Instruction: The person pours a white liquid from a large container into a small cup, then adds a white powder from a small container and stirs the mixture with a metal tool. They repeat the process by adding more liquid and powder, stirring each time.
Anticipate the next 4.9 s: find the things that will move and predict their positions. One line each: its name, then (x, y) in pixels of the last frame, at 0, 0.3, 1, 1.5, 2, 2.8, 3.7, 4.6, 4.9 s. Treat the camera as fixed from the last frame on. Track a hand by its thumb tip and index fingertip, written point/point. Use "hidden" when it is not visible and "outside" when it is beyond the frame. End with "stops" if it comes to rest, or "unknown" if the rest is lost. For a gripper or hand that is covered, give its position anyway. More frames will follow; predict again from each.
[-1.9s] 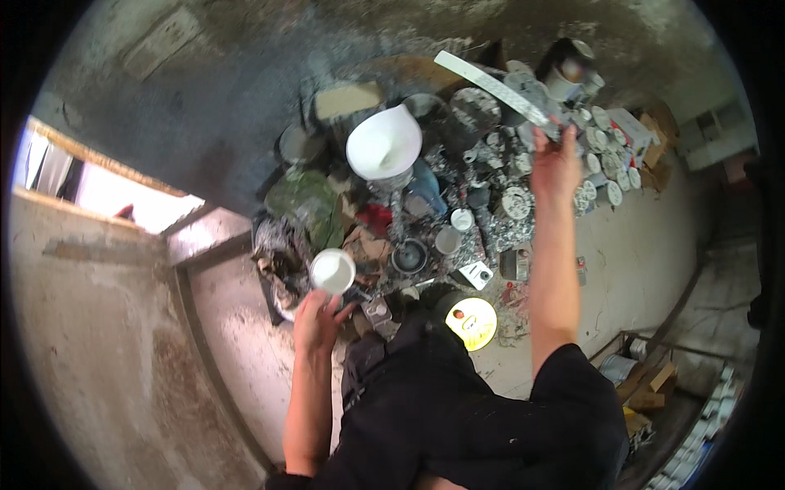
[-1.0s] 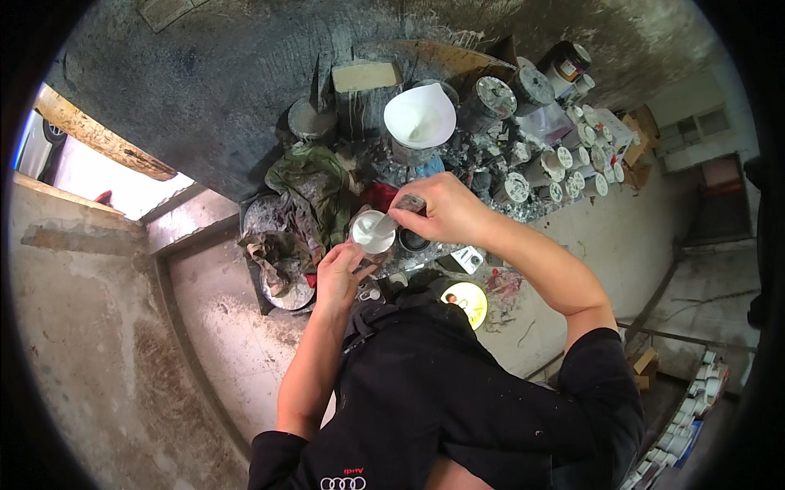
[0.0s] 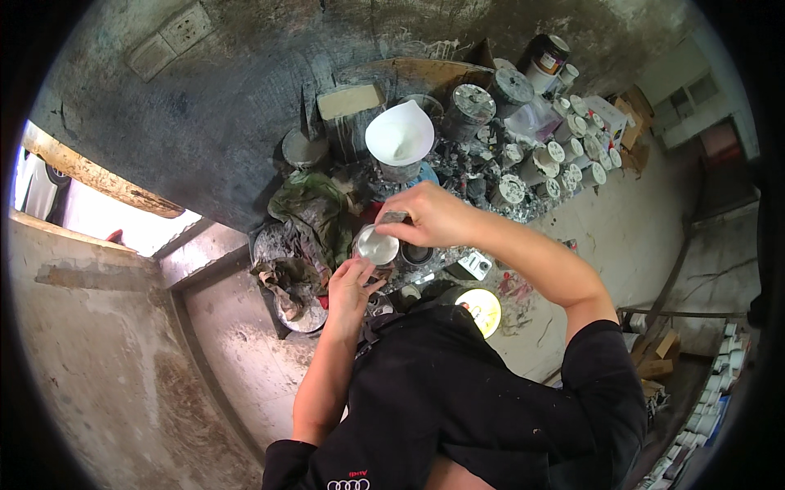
flat metal stirring ruler: (385, 222) (389, 227) (397, 225) (399, 219) (398, 223) (399, 219) (400, 221) (404, 207) (405, 209)
right hand: (384, 232)/(385, 224) (387, 238)/(391, 227) (396, 235)/(400, 226) (397, 230)/(400, 221) (395, 234)/(397, 225) (395, 230)/(397, 220) (398, 232)/(405, 224) (397, 218)/(404, 212) (397, 225)/(401, 216)

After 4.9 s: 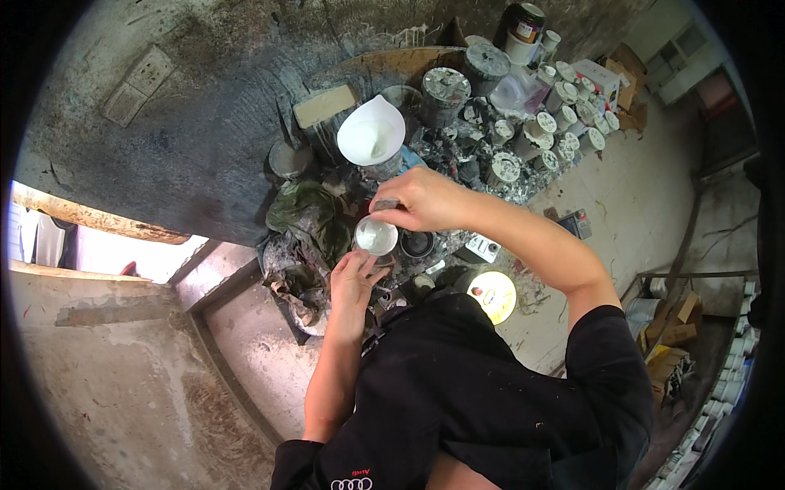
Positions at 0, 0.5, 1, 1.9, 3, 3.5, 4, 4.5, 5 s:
small translucent plastic cup: (375, 236) (374, 235) (377, 233) (375, 231) (356, 220) (342, 212) (313, 178) (295, 154) (315, 138)
flat metal stirring ruler: (385, 207) (387, 216) (391, 203) (394, 202) (426, 188) (426, 171) (428, 123) (425, 106) (450, 74)
left hand: (360, 253)/(361, 251) (362, 250)/(363, 246) (364, 249)/(365, 247) (362, 245)/(362, 243) (342, 237)/(342, 236) (328, 230)/(329, 228) (297, 201)/(299, 199) (274, 176)/(282, 174) (310, 155)/(307, 158)
right hand: (379, 225)/(384, 215) (384, 230)/(388, 220) (384, 216)/(387, 207) (387, 218)/(391, 208) (458, 167)/(448, 176) (459, 149)/(447, 153) (482, 118)/(471, 117) (472, 109)/(463, 99) (484, 95)/(473, 90)

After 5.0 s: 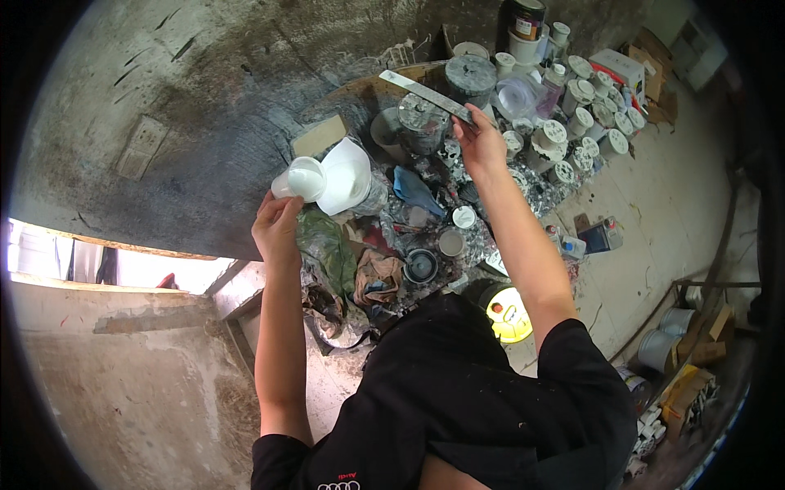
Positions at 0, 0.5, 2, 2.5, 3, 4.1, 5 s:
small translucent plastic cup: (299, 181) (297, 170) (283, 188) (305, 254) (304, 267) (307, 270) (437, 229)
white paper cone strainer: (345, 178) (345, 178) (339, 174) (320, 156) (339, 177) (326, 152) (461, 241)
left hand: (295, 199)/(294, 201) (311, 198)/(304, 196) (271, 211)/(277, 204) (296, 274)/(302, 267) (298, 290)/(298, 290) (296, 293)/(304, 278) (437, 256)/(433, 251)
right hand: (476, 111)/(466, 105) (510, 159)/(487, 160) (369, 196)/(372, 191) (364, 183)/(360, 177) (383, 199)/(369, 179) (375, 181)/(370, 176) (472, 268)/(473, 253)

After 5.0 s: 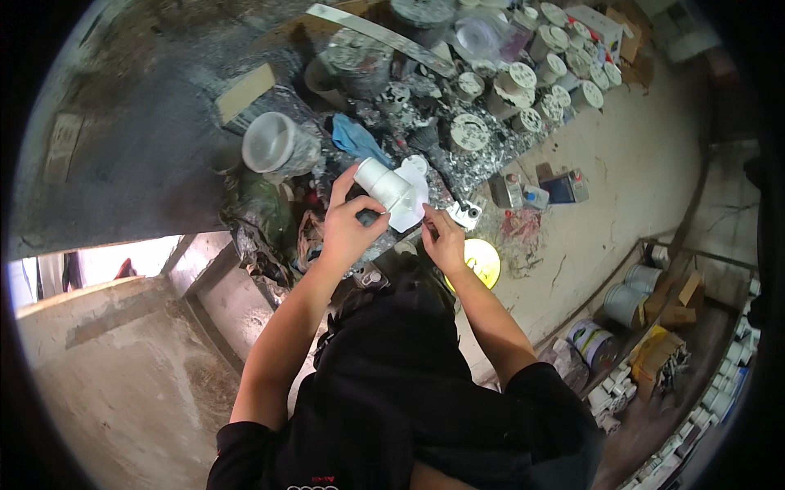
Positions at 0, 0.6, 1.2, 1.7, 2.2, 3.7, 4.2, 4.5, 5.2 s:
small translucent plastic cup: (383, 184) (368, 198) (368, 198) (368, 198) (371, 197) (387, 193) (387, 193) (387, 193) hidden
flat metal stirring ruler: (385, 36) (385, 36) (378, 28) (387, 33) (387, 33) (387, 33) (372, 20) (321, 56) (233, 303)
white paper cone strainer: (411, 196) (392, 197) (392, 197) (390, 196) (396, 197) (402, 198) (402, 198) (402, 198) hidden
paint spray gun with plastic cup: (282, 147) (282, 147) (282, 147) (282, 147) (282, 147) (282, 147) (283, 148) (285, 151) (289, 290)
left hand: (383, 216)/(379, 211) (368, 233)/(352, 222) (307, 267)/(305, 276) (364, 248)/(353, 237) (373, 224)/(366, 220) (334, 238)/(332, 221) (345, 186)/(330, 179) (346, 184)/(332, 177) (336, 288)/(315, 278)
right hand: (426, 225)/(426, 208) (443, 90)/(440, 80) (459, 55)/(446, 59) (409, 219)/(393, 207) (411, 216)/(408, 210) (420, 164)/(424, 160) (455, 38)/(436, 34) (437, 18)/(420, 20) (268, 283)/(263, 275)

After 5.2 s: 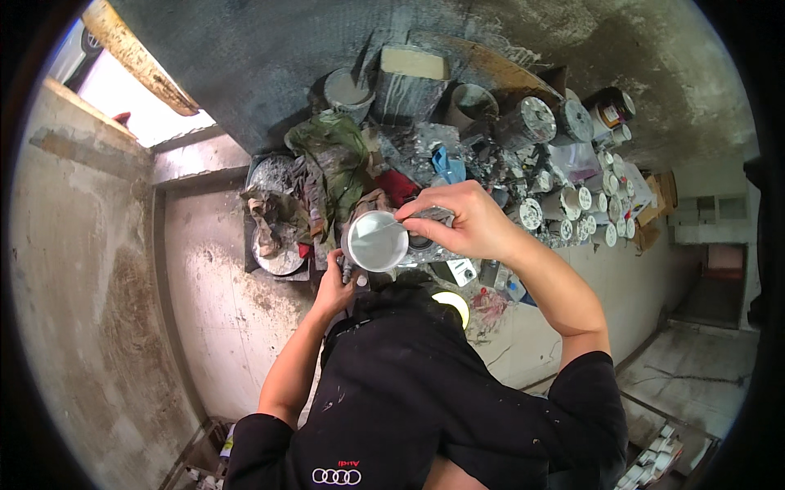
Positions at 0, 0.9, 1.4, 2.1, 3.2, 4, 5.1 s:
flat metal stirring ruler: (400, 219) (367, 228) (368, 217) (373, 220) (365, 215) (372, 220) (366, 215)
paint spray gun with plastic cup: (373, 244) (353, 247) stops
right hand: (410, 225)/(404, 215) (381, 227)/(375, 218) (386, 225)/(381, 214) (389, 226)/(383, 216) (384, 223)/(380, 213) (378, 235)/(374, 224) (384, 221)/(379, 212)

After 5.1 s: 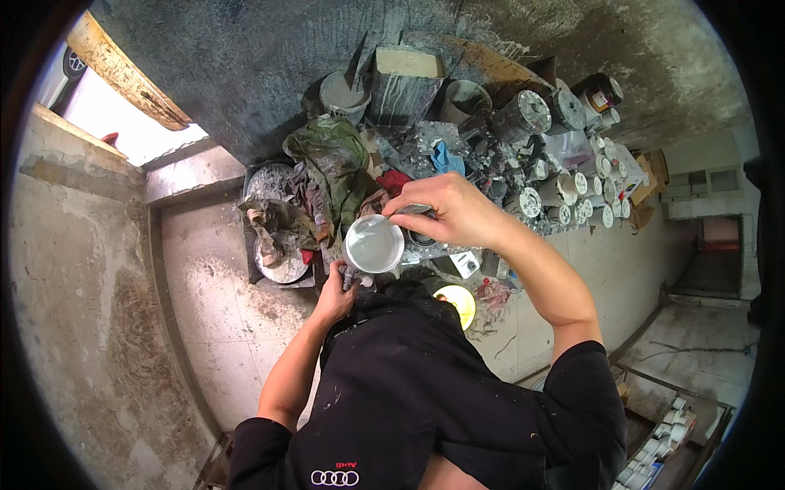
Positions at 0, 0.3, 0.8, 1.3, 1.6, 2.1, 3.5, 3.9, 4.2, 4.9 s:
flat metal stirring ruler: (386, 218) (388, 217) (395, 223) (393, 213) (390, 214) (397, 223) (397, 218) (394, 219) (394, 219) (402, 219)
paint spray gun with plastic cup: (372, 246) (372, 246) (374, 247) (372, 245) (372, 246) (375, 247) (378, 249) (376, 248) (375, 247) (341, 237)
left hand: (357, 280)/(344, 261) (359, 280)/(345, 261) (358, 279)/(346, 260) (359, 278)/(345, 260) (357, 279)/(345, 260) (360, 279)/(345, 260) (360, 282)/(348, 262) (358, 283)/(346, 262) (356, 282)/(344, 261) (330, 261)/(314, 244)
right hand: (400, 222)/(394, 213) (398, 221)/(392, 212) (400, 235)/(392, 224) (401, 218)/(396, 207) (402, 221)/(396, 209) (401, 237)/(392, 227) (402, 229)/(395, 218) (404, 228)/(397, 217) (406, 227)/(400, 215) (447, 201)/(436, 200)

